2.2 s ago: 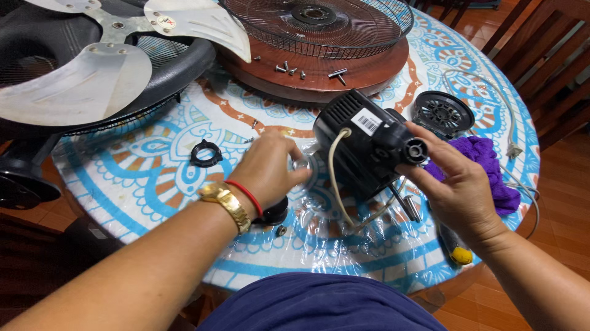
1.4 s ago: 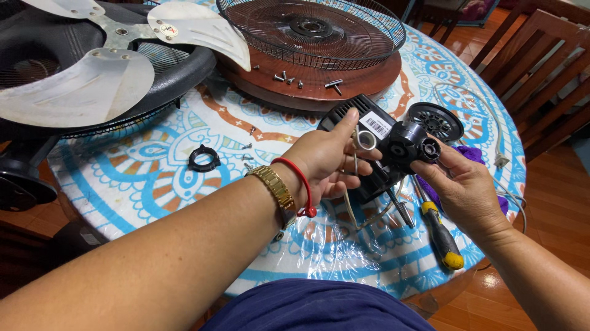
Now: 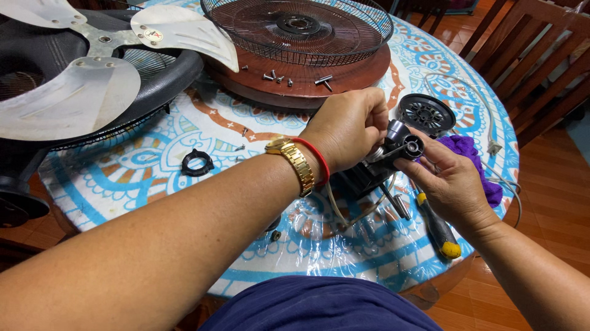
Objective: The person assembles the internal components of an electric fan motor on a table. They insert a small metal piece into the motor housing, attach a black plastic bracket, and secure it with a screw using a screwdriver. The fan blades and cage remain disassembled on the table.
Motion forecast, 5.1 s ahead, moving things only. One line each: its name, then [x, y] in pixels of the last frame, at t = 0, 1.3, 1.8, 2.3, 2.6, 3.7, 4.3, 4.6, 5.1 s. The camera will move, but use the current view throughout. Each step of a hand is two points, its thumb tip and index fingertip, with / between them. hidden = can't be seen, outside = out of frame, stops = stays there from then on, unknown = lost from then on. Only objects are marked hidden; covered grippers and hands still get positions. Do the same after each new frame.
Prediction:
black fan motor housing: [371, 158] [358, 136] [364, 158] [363, 160] [365, 161] [371, 149] [375, 138] [372, 138] [374, 148]
metal torsion spring: [380, 154] [382, 145] [381, 146] [383, 152] [384, 147] [384, 147] [388, 143] [387, 143] [392, 136]
left hand: [382, 133]/[381, 128] [378, 150]/[366, 117] [376, 150]/[396, 117] [376, 147]/[392, 123] [379, 140]/[388, 119] [368, 151]/[363, 145] [373, 148]/[365, 143] [364, 144]/[361, 145] [371, 134]/[368, 130]
right hand: [398, 165]/[398, 131] [383, 160]/[398, 111] [382, 158]/[395, 117] [385, 168]/[395, 115] [392, 160]/[402, 117] [385, 160]/[399, 111] [387, 160]/[400, 105] [387, 160]/[399, 105] [392, 151]/[400, 95]

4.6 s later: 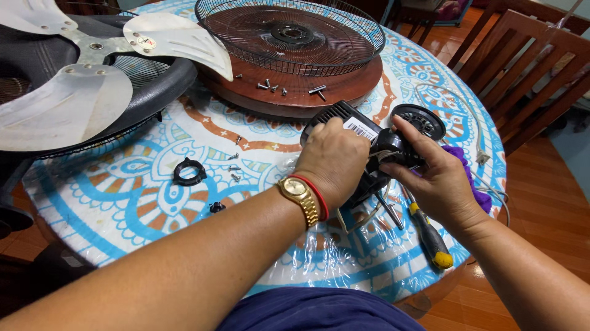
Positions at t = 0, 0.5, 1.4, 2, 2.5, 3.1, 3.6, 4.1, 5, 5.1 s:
metal torsion spring: [383, 154] [389, 147] [441, 117] [404, 132] [409, 152] [425, 119] [417, 112] [417, 119] [411, 122] [412, 122]
left hand: [361, 154]/[357, 156] [368, 144]/[364, 140] [394, 149]/[402, 110] [387, 152]/[402, 110] [390, 131]/[419, 108] [400, 116]/[422, 103] [396, 124]/[423, 99] [396, 134]/[417, 114] [402, 125]/[415, 102] [403, 125]/[415, 104]
right hand: [383, 172]/[396, 117] [389, 162]/[397, 107] [453, 112]/[451, 117] [414, 136]/[414, 132] [409, 157]/[415, 158] [437, 120]/[440, 121] [430, 114]/[434, 109] [413, 116]/[418, 108] [411, 136]/[419, 104] [411, 135]/[420, 105]

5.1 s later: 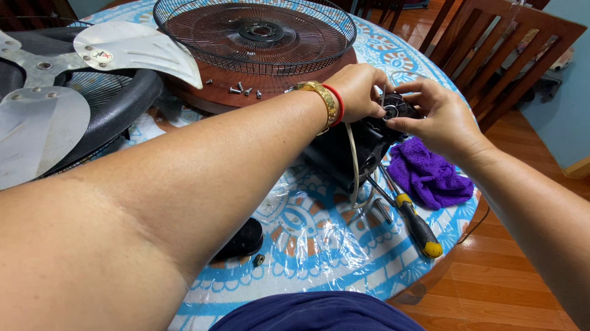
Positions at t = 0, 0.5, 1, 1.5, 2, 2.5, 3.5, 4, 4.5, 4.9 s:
black fan motor housing: [357, 140] [352, 151] [345, 168] [348, 161] [350, 160] [351, 163] [340, 167] [332, 158] [328, 151] [329, 146]
metal torsion spring: [390, 111] [379, 127] [357, 160] [354, 161] hidden hidden hidden hidden hidden hidden
purple cloth: [430, 176] [430, 176] [430, 176] [430, 176] [430, 176] [430, 176] [430, 176] [430, 176] [447, 148] [480, 114]
left hand: [382, 115]/[391, 93] [371, 138]/[384, 106] [359, 167]/[366, 137] [353, 170]/[363, 136] [356, 169]/[361, 141] [358, 166]/[367, 140] [329, 184]/[343, 153] [300, 188]/[323, 164] stops
right hand: [391, 125]/[396, 93] [381, 144]/[390, 104] [421, 120]/[419, 115] [381, 202]/[383, 187] [378, 202]/[379, 194] [391, 207]/[392, 202] [326, 269]/[331, 263] [414, 191]/[433, 167] [461, 133]/[462, 121] [477, 111]/[475, 102]

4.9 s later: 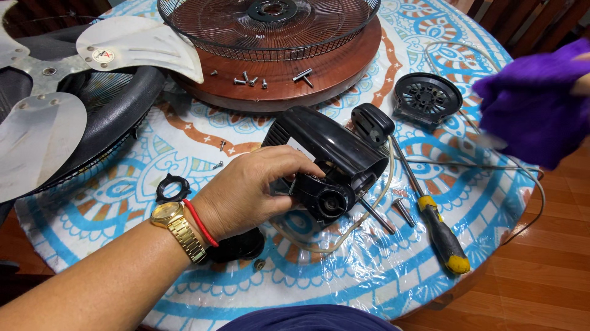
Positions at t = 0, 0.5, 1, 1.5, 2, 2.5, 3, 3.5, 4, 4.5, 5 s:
black fan motor housing: [324, 156] [324, 156] [314, 167] [319, 164] [321, 162] [337, 153] [343, 159] [339, 156] [328, 155] [320, 156] [306, 156]
purple cloth: [537, 106] [456, 163] [466, 164] stops
black plastic neck bracket: [237, 246] [237, 246] [237, 246] [237, 246] [237, 246] [237, 246] [237, 246] [215, 265] [203, 280] stops
left hand: [290, 200]/[318, 173] [282, 202]/[313, 174] [255, 224]/[282, 195] [274, 225]/[295, 192] [288, 220]/[312, 188] [301, 156]/[321, 124] [321, 153]/[351, 117] [326, 146]/[348, 115] [291, 163]/[305, 134] [287, 179]/[295, 141] [283, 191]/[286, 149]
right hand: [535, 97]/[533, 84] [469, 153]/[463, 139] [423, 156]/[418, 135] [379, 157]/[365, 147] [378, 150]/[364, 153] [382, 139]/[368, 148] [296, 274]/[285, 254] [241, 269]/[218, 257] [356, 205]/[358, 216] [351, 184]/[362, 175] [359, 184]/[362, 176]

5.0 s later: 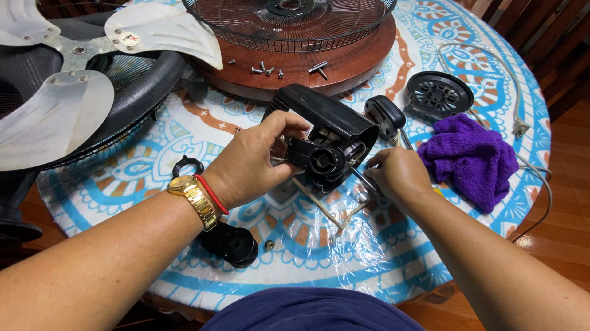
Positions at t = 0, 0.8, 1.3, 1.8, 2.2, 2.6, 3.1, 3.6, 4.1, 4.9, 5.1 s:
black fan motor housing: [323, 133] [306, 126] [303, 123] [304, 124] [302, 124] [309, 123] [336, 134] [342, 129] [337, 142] [309, 132] [305, 132]
metal torsion spring: hidden hidden hidden hidden hidden hidden [360, 119] [368, 111] [353, 132] hidden hidden
tiny metal pin: hidden hidden [310, 127] [316, 128] [314, 130] [325, 125] [358, 101] [388, 79] [412, 68] [334, 126] [336, 129]
left hand: [299, 166]/[304, 126] [297, 171]/[296, 130] [307, 162]/[306, 120] [305, 163]/[314, 114] [304, 163]/[317, 122] [310, 155]/[326, 115] [358, 112]/[374, 87] [364, 103]/[381, 72] [342, 127]/[363, 101] [318, 161]/[319, 119] [319, 159]/[322, 114]
right hand: [368, 173]/[370, 166] [322, 131]/[318, 124] [324, 128]/[319, 126] [325, 145]/[319, 125] [322, 158]/[319, 134] [330, 170]/[331, 126] [377, 124]/[374, 93] [395, 78]/[391, 89] [415, 56]/[410, 63] [340, 115]/[340, 101] [337, 117]/[334, 96]

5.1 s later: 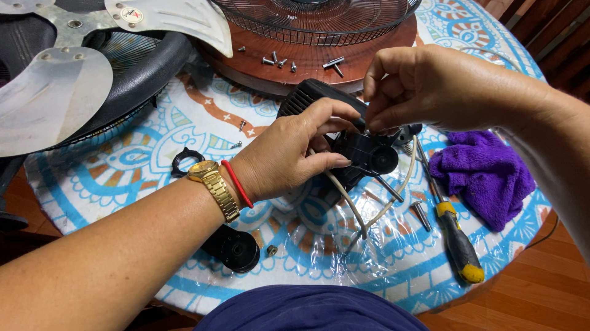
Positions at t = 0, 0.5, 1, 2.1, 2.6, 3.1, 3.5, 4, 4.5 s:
black fan motor housing: [334, 133] [335, 130] [336, 128] [333, 124] [332, 124] [333, 123] [333, 130] [326, 158] [326, 182]
tiny metal pin: [366, 131] [368, 130] [367, 127] [365, 132] [365, 133] [364, 134] [367, 158] [369, 187] hidden
left hand: [348, 163]/[354, 115] [349, 161]/[367, 123] [347, 161]/[362, 129] [344, 163]/[360, 130] [347, 162]/[364, 126] [345, 161]/[357, 131] [336, 178]/[345, 145] [336, 253]/[343, 226] [340, 271]/[345, 247]
right hand: [370, 120]/[368, 96] [380, 112]/[378, 87] [380, 127]/[374, 122] [365, 169]/[375, 134] [363, 168]/[372, 135] [381, 144]/[377, 135] [395, 126]/[384, 118] [380, 190]/[373, 182] [375, 255]/[380, 249]

